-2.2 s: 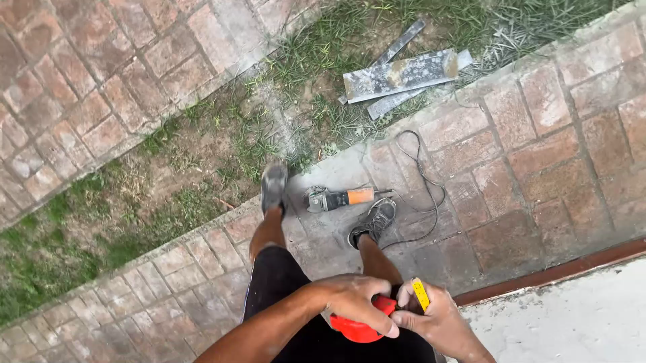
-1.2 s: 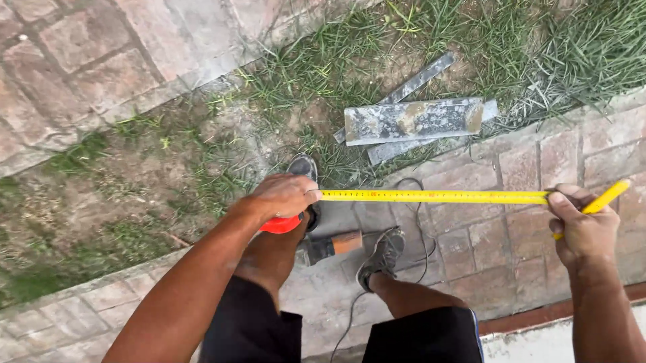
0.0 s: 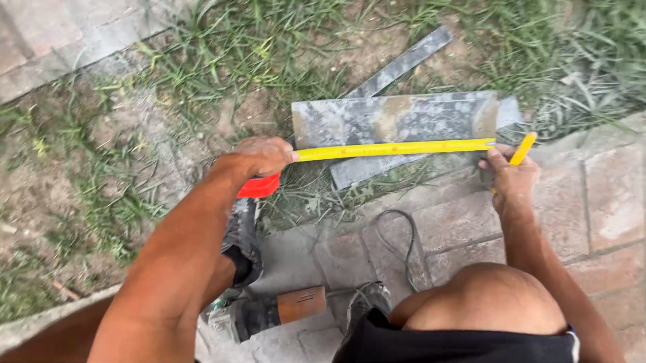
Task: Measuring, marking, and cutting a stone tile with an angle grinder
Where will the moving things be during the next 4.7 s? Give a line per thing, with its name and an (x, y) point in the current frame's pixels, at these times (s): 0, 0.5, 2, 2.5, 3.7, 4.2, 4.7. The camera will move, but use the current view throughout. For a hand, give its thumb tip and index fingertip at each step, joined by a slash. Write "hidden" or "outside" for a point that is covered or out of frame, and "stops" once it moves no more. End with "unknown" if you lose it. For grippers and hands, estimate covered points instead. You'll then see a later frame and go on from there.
red tape measure: (258, 186) (268, 185) (274, 189) (275, 190) (270, 192) (258, 162) (263, 152)
yellow carpenter pencil: (519, 155) (510, 155) (407, 139) (393, 139) (428, 124) (487, 111) (549, 96)
left hand: (297, 154)/(286, 163) (297, 155)/(288, 163) (298, 158)/(290, 164) (296, 160)/(291, 164) (296, 161)/(288, 167) (294, 128)/(288, 132) (293, 121)/(284, 128)
right hand: (491, 149)/(495, 149) (530, 144)/(515, 137) (392, 135)/(392, 132) (378, 135)/(378, 137) (415, 115)/(416, 109) (597, 114)/(591, 102) (565, 100)/(561, 91)

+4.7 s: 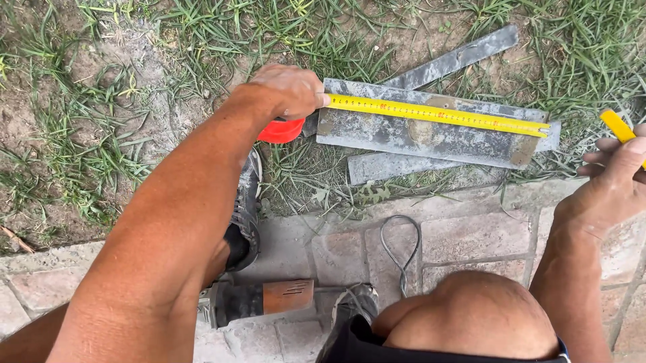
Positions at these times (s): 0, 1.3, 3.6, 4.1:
red tape measure: (282, 129) (287, 133) (248, 166) (222, 160)
yellow carpenter pencil: (621, 131) (449, 96) hidden (443, 59)
narrow gray stone strip: (447, 63) (447, 63) (447, 63) (414, 75)
left hand: (325, 100)/(310, 105) (324, 104)/(310, 109) (307, 148)/(294, 123) (260, 121)/(226, 111)
right hand: (641, 140)/(634, 127) (439, 86)/(436, 93) (576, 68)/(573, 91) (450, 76)/(454, 58)

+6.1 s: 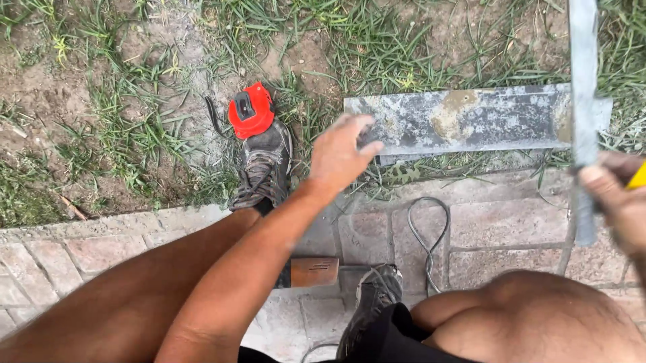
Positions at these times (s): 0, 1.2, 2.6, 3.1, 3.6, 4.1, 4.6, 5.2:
yellow carpenter pencil: (637, 177) (435, 221) (478, 165) (466, 166) (449, 175) stops
narrow gray stone strip: (583, 111) (412, 153) (415, 138) (415, 138) (413, 146) stops
left hand: (383, 150)/(376, 122) (408, 177)/(399, 133) (413, 172)/(402, 132) (414, 171)/(402, 130) (410, 172)/(399, 132) (414, 172)/(402, 133) stops
right hand: (558, 179)/(567, 179) (402, 219)/(416, 199) (453, 152)/(451, 158) (439, 157)/(440, 158) (415, 177)/(429, 158) stops

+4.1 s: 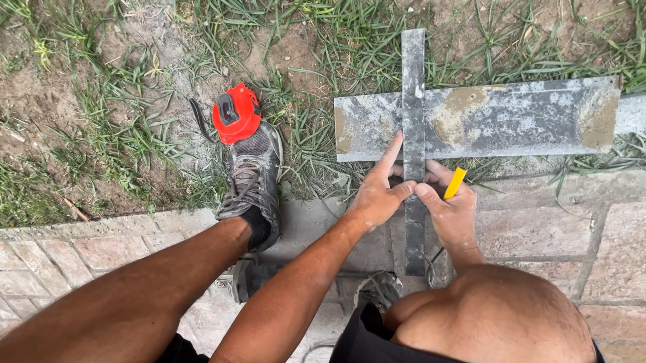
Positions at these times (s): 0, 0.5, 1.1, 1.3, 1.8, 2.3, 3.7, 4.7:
yellow carpenter pencil: (454, 185) (455, 182) (456, 181) (451, 181) (453, 182) (454, 182) (452, 109) (452, 93)
right hand: (420, 185)/(434, 163) (420, 185)/(434, 162) (417, 186)/(432, 162) (413, 187)/(427, 163) (419, 187)/(429, 165) (420, 186)/(430, 164) (447, 98)/(441, 89) (446, 91)/(438, 96)

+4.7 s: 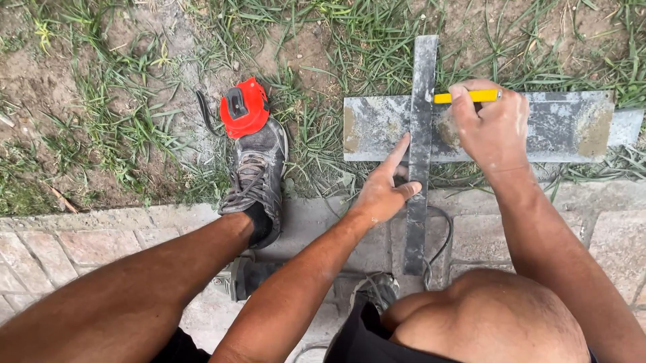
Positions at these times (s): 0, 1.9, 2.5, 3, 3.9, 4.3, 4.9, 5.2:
red tape measure: (244, 108) (244, 108) (313, 138) (365, 185) (269, 143) (270, 141) (288, 174) (293, 177)
yellow carpenter pencil: (466, 97) (514, 258) (473, 166) (581, 179) outside outside outside outside
narrow gray stone strip: (420, 154) hidden outside stops
right hand: (460, 94)/(452, 99) (366, 232)/(370, 219) (427, 173)/(439, 149) (515, 188)/(521, 178) (613, 103)/(626, 105) (612, 102)/(625, 104) (612, 154)/(630, 152) (603, 149)/(622, 147)

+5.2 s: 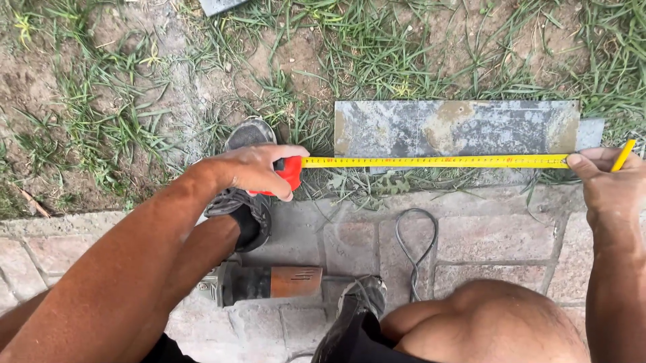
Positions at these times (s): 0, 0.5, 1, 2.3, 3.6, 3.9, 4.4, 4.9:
red tape measure: (286, 173) (286, 174) (281, 70) (218, 74) stops
yellow carpenter pencil: (623, 156) (620, 157) hidden (540, 260) (540, 260) (540, 260) hidden hidden
orange and black angle grinder: (263, 283) (263, 283) (263, 283) (263, 284) (479, 142) (644, 152) (554, 189) (549, 255)
left hand: (284, 197)/(308, 156) (285, 201)/(308, 164) (289, 109)/(275, 11) (272, 297)/(290, 276) (429, 254)/(433, 179) (607, 272)/(538, 159) (515, 285)/(499, 229) (509, 344)/(502, 289)

